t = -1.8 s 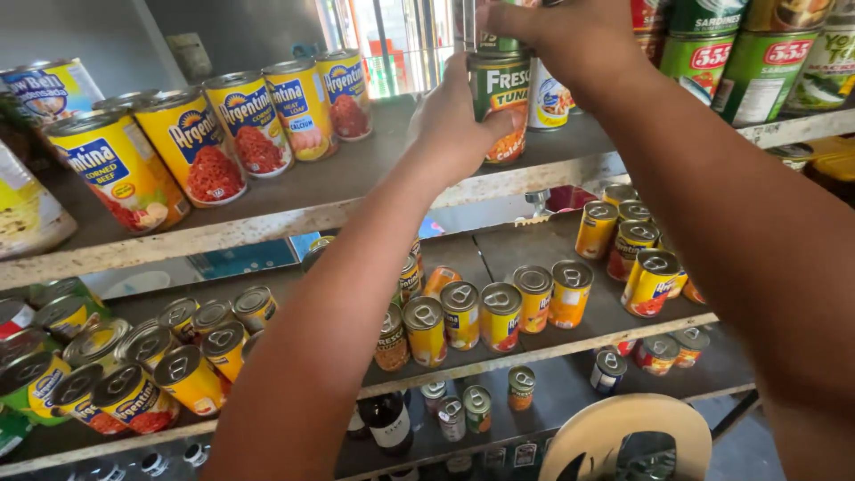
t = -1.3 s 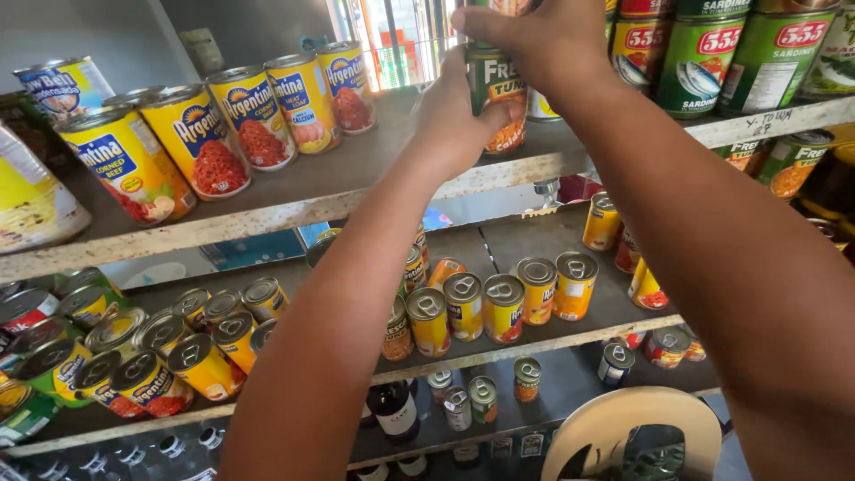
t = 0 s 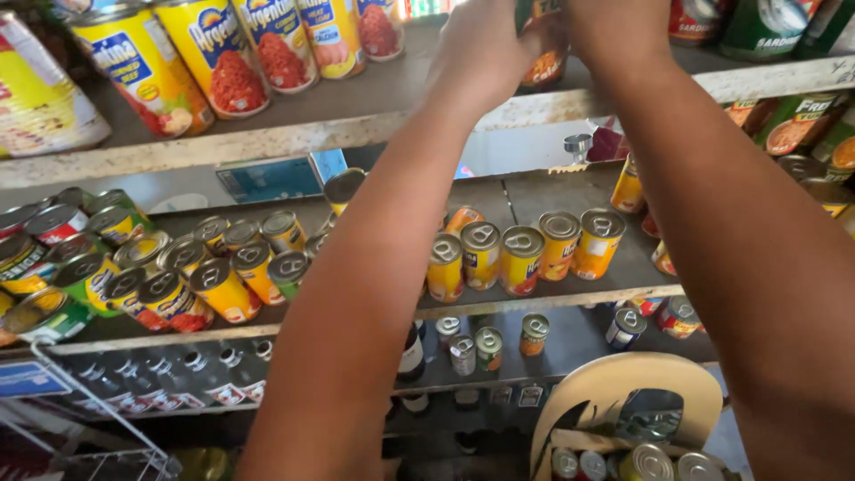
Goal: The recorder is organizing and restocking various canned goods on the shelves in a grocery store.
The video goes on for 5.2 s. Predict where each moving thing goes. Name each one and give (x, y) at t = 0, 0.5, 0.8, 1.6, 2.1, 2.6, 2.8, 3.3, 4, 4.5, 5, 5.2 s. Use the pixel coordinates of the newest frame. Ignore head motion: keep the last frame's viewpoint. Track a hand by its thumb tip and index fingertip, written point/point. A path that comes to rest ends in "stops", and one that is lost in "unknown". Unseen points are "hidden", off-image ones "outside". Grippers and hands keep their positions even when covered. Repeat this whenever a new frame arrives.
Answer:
green Fresca tuna can with orange picture: (542, 56) hidden hidden hidden hidden (489, 5) (489, 5) (547, 20) (547, 18) (550, 30) (545, 14) (541, 22)
green Fresca tuna can: (407, 272) (407, 272) (407, 272) (382, 270) (380, 268) (448, 223) (528, 105) outside outside outside outside outside
left hand: (564, 28)/outside (495, 113)/(485, 103) (377, 245)/(373, 237) (392, 291)/(372, 271) (389, 293)/(352, 274) (441, 255)/(389, 194) (503, 156)/(453, 51) outside outside outside (566, 18)/outside (555, 33)/outside
right hand: (540, 13)/(557, 1) (544, 126)/(553, 98) (434, 253)/(432, 230) (386, 291)/(385, 253) (406, 308)/(404, 249) (443, 288)/(456, 229) (499, 201)/(522, 126) outside outside outside outside outside

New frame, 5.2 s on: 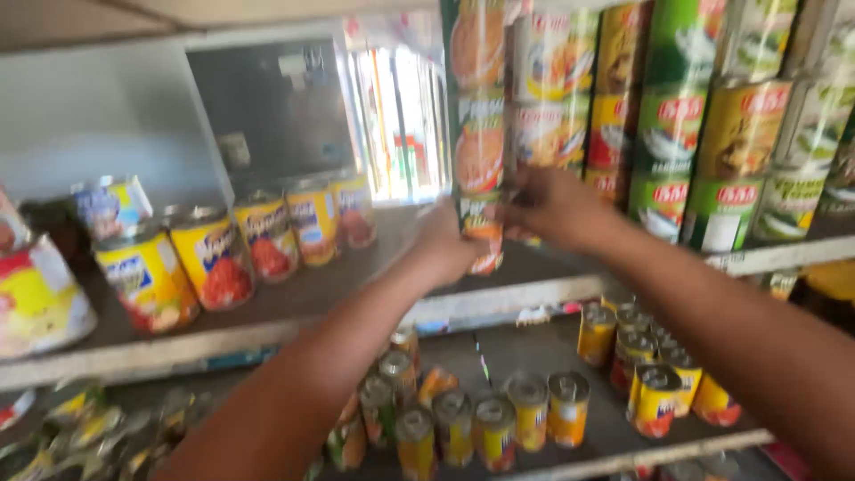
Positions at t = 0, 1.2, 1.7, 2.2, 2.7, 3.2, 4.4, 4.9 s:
green Fresca tuna can with orange picture: (482, 235) (436, 192) (439, 190) (434, 185) (434, 180) stops
green Fresca tuna can: (478, 142) (430, 132) (431, 130) (428, 127) (427, 126) (426, 122) (409, 132) (409, 132)
green Fresca tuna can: (474, 44) (421, 57) (423, 54) (419, 49) (419, 50) (416, 46) (405, 78) hidden
yellow Argentina meat loaf can: (313, 223) (313, 223) (313, 223) (313, 223) (313, 223) (313, 223) (312, 247) (314, 200)
left hand: (494, 244)/(476, 207) (434, 202)/(419, 188) (448, 203)/(417, 182) (448, 198)/(414, 177) (443, 196)/(413, 173) (442, 193)/(415, 167) (317, 217)/(297, 200) (324, 213)/(304, 174)
right hand: (490, 210)/(490, 196) (451, 247)/(448, 238) (450, 254)/(454, 254) (440, 251)/(433, 243) (422, 247)/(416, 236) (417, 243)/(412, 234) (346, 206)/(342, 150) (358, 202)/(350, 171)

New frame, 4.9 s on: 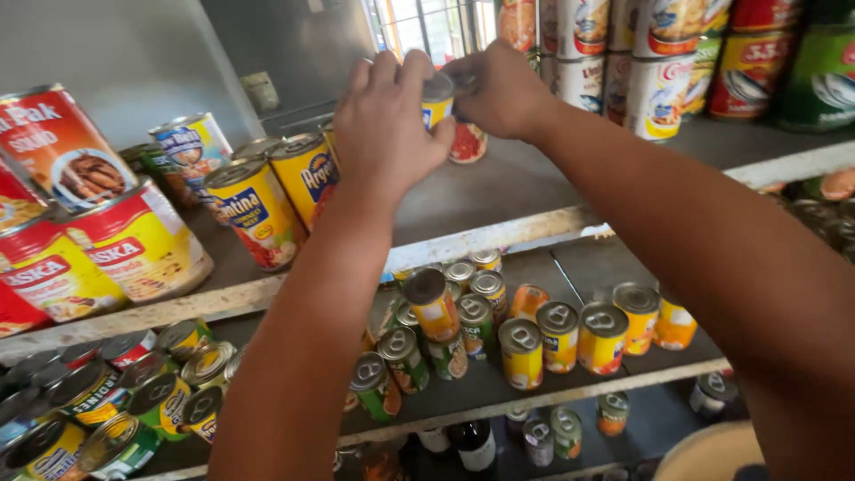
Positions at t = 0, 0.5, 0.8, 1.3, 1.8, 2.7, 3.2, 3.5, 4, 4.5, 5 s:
yellow Argentina meat loaf can: (436, 104) (611, 154) (773, 308) (751, 321) (714, 303) hidden hidden hidden hidden hidden hidden
yellow Argentina corned beef can: (466, 130) (660, 216) outside (788, 313) (755, 304) (748, 268) stops
large yellow Argentina corned beef can: (254, 214) (254, 214) (254, 214) (254, 214) (254, 214) (254, 214) (254, 214) (254, 214) (265, 196) (254, 191) (221, 175)
yellow Argentina corned beef can: (307, 176) (307, 176) (307, 176) (307, 176) (307, 176) (307, 176) (307, 176) (307, 176) (324, 173) (336, 166) (409, 124)
yellow Argentina corned beef can: (361, 162) (361, 162) (361, 162) (361, 162) (361, 162) (361, 162) (361, 162) (361, 162) (367, 169) (382, 163) (466, 79)
left hand: (441, 120)/(424, 74) (632, 174)/(604, 114) (807, 330)/(773, 286) (788, 338)/(753, 313) (738, 322)/(722, 293) (695, 288)/(697, 266) (358, 181)/(325, 145) (304, 186)/(206, 129) (293, 185)/(231, 132) (288, 185)/(232, 144) (290, 173)/(181, 132)

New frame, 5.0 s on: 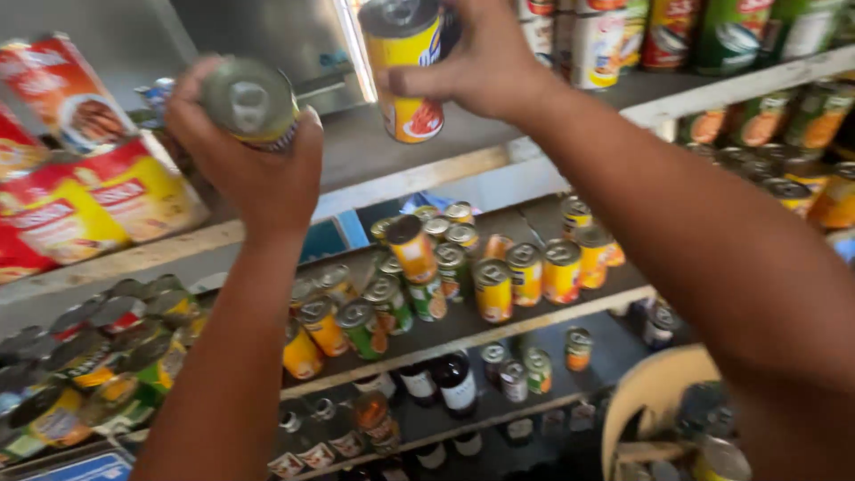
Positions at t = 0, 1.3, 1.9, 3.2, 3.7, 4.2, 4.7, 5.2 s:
large yellow Argentina corned beef can: (254, 110) (653, 251) (635, 245) (619, 233) stops
yellow Argentina corned beef can: (405, 69) (679, 248) (654, 243) (640, 241) stops
yellow Argentina corned beef can: (449, 33) (720, 230) (699, 237) (683, 244) stops
yellow and red pull-tab can: (561, 271) (561, 271) (561, 271) (564, 257) (569, 238) (574, 229) (567, 241) (560, 253)
left hand: (307, 114)/(223, 71) (670, 263)/(649, 220) (662, 270)/(656, 224) (604, 267)/(612, 235) (601, 245)/(603, 226) (614, 258)/(614, 234) (601, 233)/(615, 194) (375, 76)/(382, 11)
right hand: (391, 80)/outside (676, 257)/(706, 213) (667, 259)/(692, 217) (643, 291)/(646, 260) (608, 287)/(602, 259) (610, 289)/(604, 263) (591, 239)/(592, 226) (395, 84)/(387, 67)

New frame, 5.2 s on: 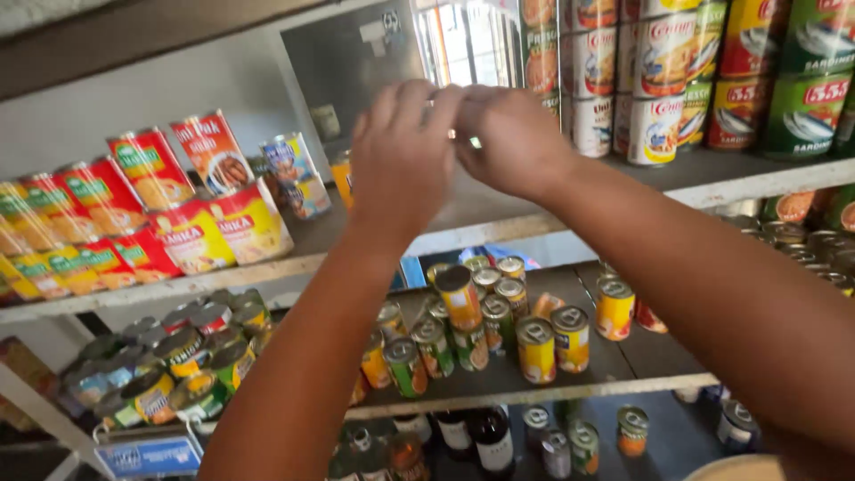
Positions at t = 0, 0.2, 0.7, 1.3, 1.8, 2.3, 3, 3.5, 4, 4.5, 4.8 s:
yellow Argentina can with sausage picture: (343, 180) (343, 180) (343, 180) (366, 177) (392, 177) (451, 142) (783, 181) (802, 316) (704, 343) (660, 338) (655, 333)
left hand: (446, 140)/(457, 93) (389, 122)/(385, 80) (385, 171)/(337, 119) (380, 174)/(337, 143) (403, 161)/(373, 148) (472, 128)/(421, 96) outside/(747, 109) outside/(781, 259) (747, 361)/(697, 310) (692, 349)/(648, 307) (682, 345)/(636, 308)
right hand: (463, 145)/(458, 131) (413, 129)/(402, 120) (393, 182)/(377, 107) (381, 201)/(383, 123) (395, 190)/(399, 161) (456, 165)/(441, 107) (795, 237)/(785, 142) (824, 370)/(810, 280) (715, 378)/(706, 314) (667, 366)/(663, 312) (662, 359)/(663, 309)

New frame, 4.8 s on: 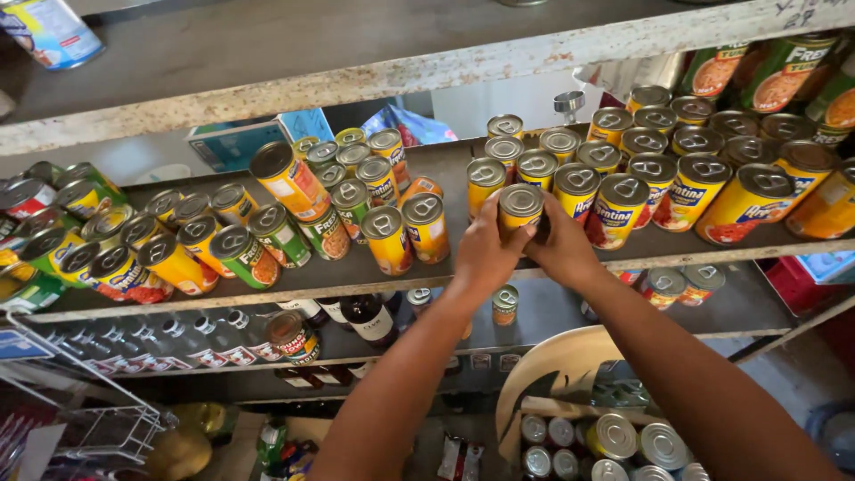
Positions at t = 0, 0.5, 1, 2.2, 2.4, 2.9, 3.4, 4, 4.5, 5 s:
yellow can with plain lid: (290, 182) (290, 182) (290, 182) (280, 168) (280, 168) (441, 200) (494, 216) (497, 216) (484, 213) (484, 213)
small yellow pull-tab can: (387, 240) (387, 240) (387, 240) (387, 240) (387, 240) (387, 240) (387, 240) (387, 240) (380, 229) (422, 221)
small yellow pull-tab can: (426, 227) (426, 227) (426, 227) (426, 227) (426, 227) (426, 227) (426, 227) (426, 227) (426, 227) (452, 210)
left hand: (534, 229)/(499, 190) (500, 249)/(485, 219) (360, 230)/(355, 211) (276, 195)/(238, 157) (280, 198)/(236, 158) (432, 232)/(402, 179) (486, 241)/(466, 197) (493, 244)/(468, 201) (390, 249)/(346, 223) (419, 251)/(381, 204)
right hand: (516, 243)/(525, 191) (515, 248)/(538, 213) (380, 227)/(377, 198) (270, 197)/(288, 143) (275, 200)/(293, 140) (425, 230)/(465, 174) (485, 241)/(520, 191) (493, 241)/(522, 193) (432, 253)/(436, 227) (421, 254)/(424, 235)

